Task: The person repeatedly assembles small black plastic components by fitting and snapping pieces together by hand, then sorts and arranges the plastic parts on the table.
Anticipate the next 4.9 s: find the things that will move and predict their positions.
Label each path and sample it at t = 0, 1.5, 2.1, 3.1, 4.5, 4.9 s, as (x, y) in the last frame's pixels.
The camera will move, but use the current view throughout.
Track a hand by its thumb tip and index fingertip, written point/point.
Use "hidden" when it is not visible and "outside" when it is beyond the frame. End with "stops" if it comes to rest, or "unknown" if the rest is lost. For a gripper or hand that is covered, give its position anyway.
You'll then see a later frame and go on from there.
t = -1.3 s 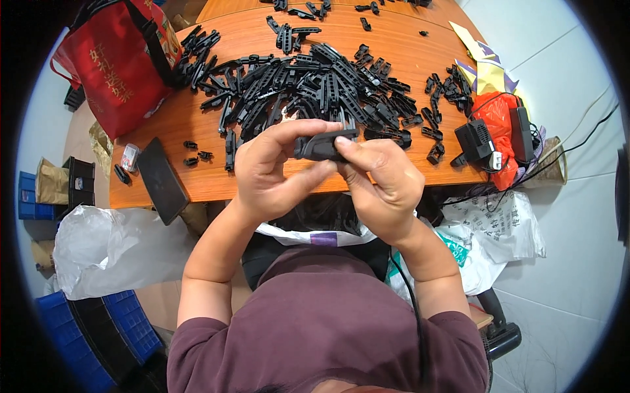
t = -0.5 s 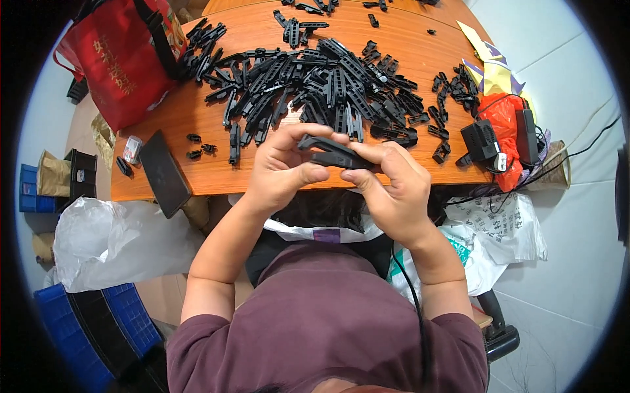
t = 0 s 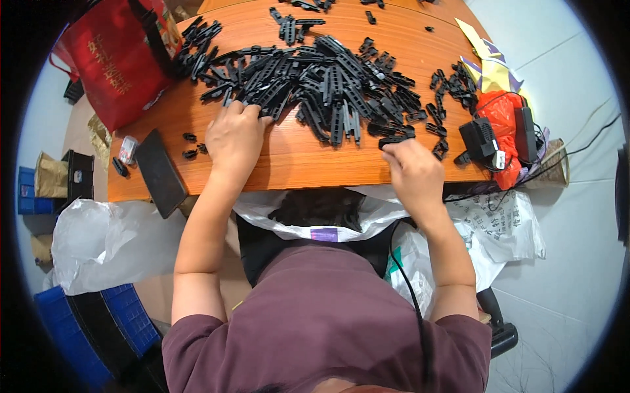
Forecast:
long black plastic clip lever: hidden (329, 139) (331, 162) hidden hidden hidden
short black plastic clip base: (393, 141) (334, 153) (331, 175) hidden hidden hidden
long black plastic clip lever: (228, 143) (228, 143) (228, 143) (228, 143) (223, 134) (280, 132)
left hand: (267, 119)/(255, 115) (334, 163)/(322, 126) (322, 193)/(328, 145) (311, 105)/(309, 88) (231, 138)/(215, 138) (291, 134)/(279, 119)
right hand: (387, 156)/(389, 153) (350, 163)/(351, 145) (336, 191)/(349, 157) (330, 158)/(338, 146) (368, 189)/(368, 178) (400, 133)/(400, 122)

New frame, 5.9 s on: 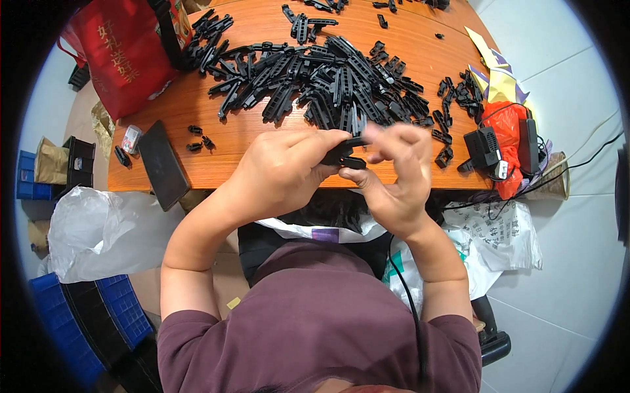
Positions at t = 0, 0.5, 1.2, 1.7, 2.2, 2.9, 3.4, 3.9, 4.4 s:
long black plastic clip lever: hidden hidden (296, 91) (333, 85) (336, 86) (350, 116) (339, 135) hidden hidden
short black plastic clip base: hidden hidden (376, 129) (334, 120) (358, 112) (357, 131) (349, 146) hidden hidden
left hand: (332, 169)/(343, 135) (300, 128)/(297, 117) (291, 96)/(286, 77) (339, 91)/(331, 83) (328, 100)/(317, 92) (347, 144)/(348, 99) (337, 156)/(343, 118) (274, 98)/(270, 95) (290, 100)/(284, 94)
right hand: (349, 160)/(357, 145) (355, 206)/(362, 195) (387, 125)/(389, 104) (338, 122)/(338, 89) (352, 118)/(360, 92) (346, 150)/(369, 134) (355, 162)/(369, 131) (367, 168)/(373, 164) (390, 123)/(398, 119)

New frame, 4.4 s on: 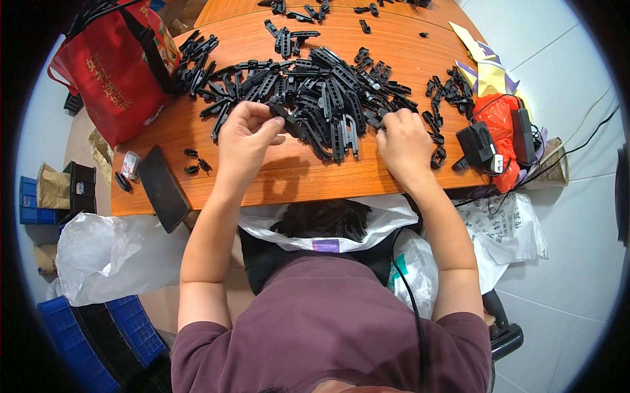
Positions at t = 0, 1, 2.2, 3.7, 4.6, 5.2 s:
long black plastic clip lever: (283, 118) (333, 126) (330, 160) hidden hidden hidden
short black plastic clip base: (380, 120) (369, 146) (337, 169) hidden hidden hidden
long black plastic clip lever: hidden hidden hidden (313, 112) (320, 153) hidden
short black plastic clip base: hidden hidden hidden (323, 139) (328, 163) hidden
left hand: (279, 117)/(273, 112) (328, 136)/(313, 128) (324, 179)/(320, 147) (297, 114)/(301, 88) (324, 176)/(321, 138) (232, 128)/(221, 122)
right hand: (380, 129)/(389, 124) (359, 158)/(365, 139) (343, 178)/(347, 147) (329, 154)/(339, 134) (333, 170)/(349, 137) (393, 128)/(399, 125)

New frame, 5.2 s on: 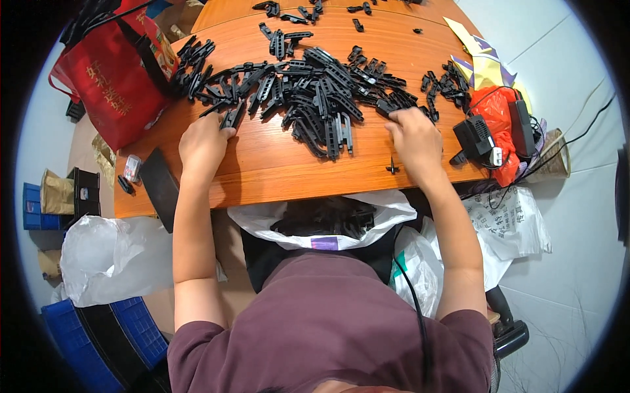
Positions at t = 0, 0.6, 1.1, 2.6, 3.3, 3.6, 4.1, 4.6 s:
long black plastic clip lever: (233, 116) (290, 113) (320, 138) hidden hidden hidden hidden hidden
short black plastic clip base: (388, 109) (324, 127) (327, 150) hidden hidden hidden hidden hidden
long black plastic clip lever: hidden hidden hidden (303, 120) (331, 140) (335, 159) hidden hidden
short black plastic clip base: hidden hidden hidden (321, 129) (337, 152) (342, 165) hidden hidden
short black plastic clip base: hidden hidden hidden hidden hidden hidden (389, 92) (368, 110)
left hand: (230, 129)/(219, 124) (282, 107)/(292, 107) (313, 159)/(312, 133) (296, 107)/(310, 112) (326, 165)/(328, 131) (326, 180)/(334, 145) (303, 139)/(310, 135) (269, 154)/(270, 139)
right hand: (389, 124)/(395, 121) (343, 138)/(329, 117) (333, 150)/(342, 121) (340, 140)/(330, 125) (348, 155)/(360, 128) (351, 171)/(353, 148) (386, 110)/(390, 107) (365, 119)/(361, 104)

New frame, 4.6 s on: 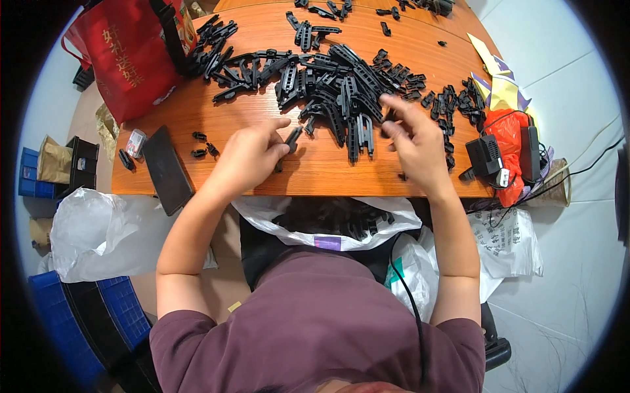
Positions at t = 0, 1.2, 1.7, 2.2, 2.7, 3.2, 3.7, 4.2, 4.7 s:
long black plastic clip lever: (289, 143) (355, 215) hidden hidden hidden hidden hidden hidden hidden
short black plastic clip base: (390, 116) (355, 222) hidden hidden hidden hidden hidden hidden hidden
long black plastic clip lever: hidden hidden (325, 102) (352, 124) (359, 138) (362, 144) (351, 205) hidden hidden
short black plastic clip base: hidden hidden (427, 123) (354, 139) (358, 156) (367, 158) (352, 211) hidden hidden
long black plastic clip lever: hidden hidden hidden hidden hidden hidden hidden (316, 107) (354, 124)
short black plastic clip base: hidden hidden hidden hidden hidden hidden hidden (438, 141) (352, 142)
left hand: (283, 146)/(285, 131) (319, 164)/(325, 142) (312, 109)/(309, 101) (337, 130)/(352, 121) (350, 168)/(353, 132) (348, 167)/(354, 136) (325, 185)/(331, 153) (303, 112)/(302, 107) (341, 132)/(342, 132)
right hand: (386, 125)/(384, 108) (363, 222)/(367, 206) (433, 128)/(436, 120) (358, 149)/(363, 131) (370, 163)/(379, 151) (373, 163)/(378, 145) (364, 211)/(363, 191) (439, 144)/(441, 139) (363, 151)/(361, 138)

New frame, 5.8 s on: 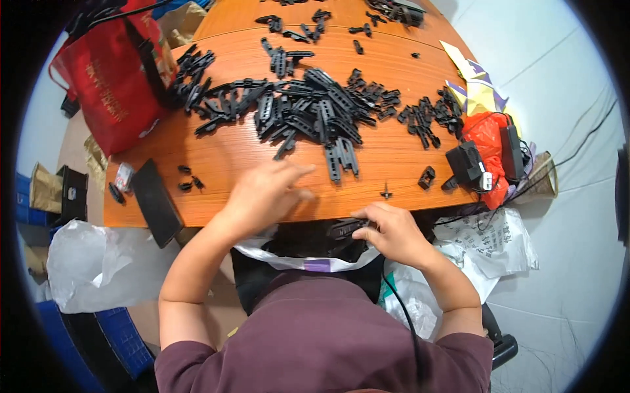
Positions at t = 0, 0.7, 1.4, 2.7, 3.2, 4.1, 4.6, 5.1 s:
long black plastic clip lever: (285, 146) (305, 148) (326, 155) hidden hidden hidden hidden hidden
short black plastic clip base: hidden (406, 114) (329, 168) hidden hidden hidden hidden hidden
long black plastic clip lever: hidden hidden hidden (285, 145) (312, 133) (334, 146) (326, 170) hidden
short black plastic clip base: hidden hidden hidden (370, 120) (377, 125) (336, 157) (330, 178) hidden
left hand: (306, 196)/(312, 166) (300, 163)/(299, 138) (318, 169)/(325, 139) (280, 156)/(271, 151) (303, 141)/(311, 131) (328, 169)/(331, 134) (315, 184)/(318, 159) (286, 135)/(281, 122)
right hand: (356, 234)/(357, 217) (408, 117)/(415, 111) (341, 179)/(345, 158) (368, 123)/(375, 118) (384, 135)/(385, 127) (343, 166)/(352, 153) (337, 183)/(339, 157) (353, 201)/(359, 190)

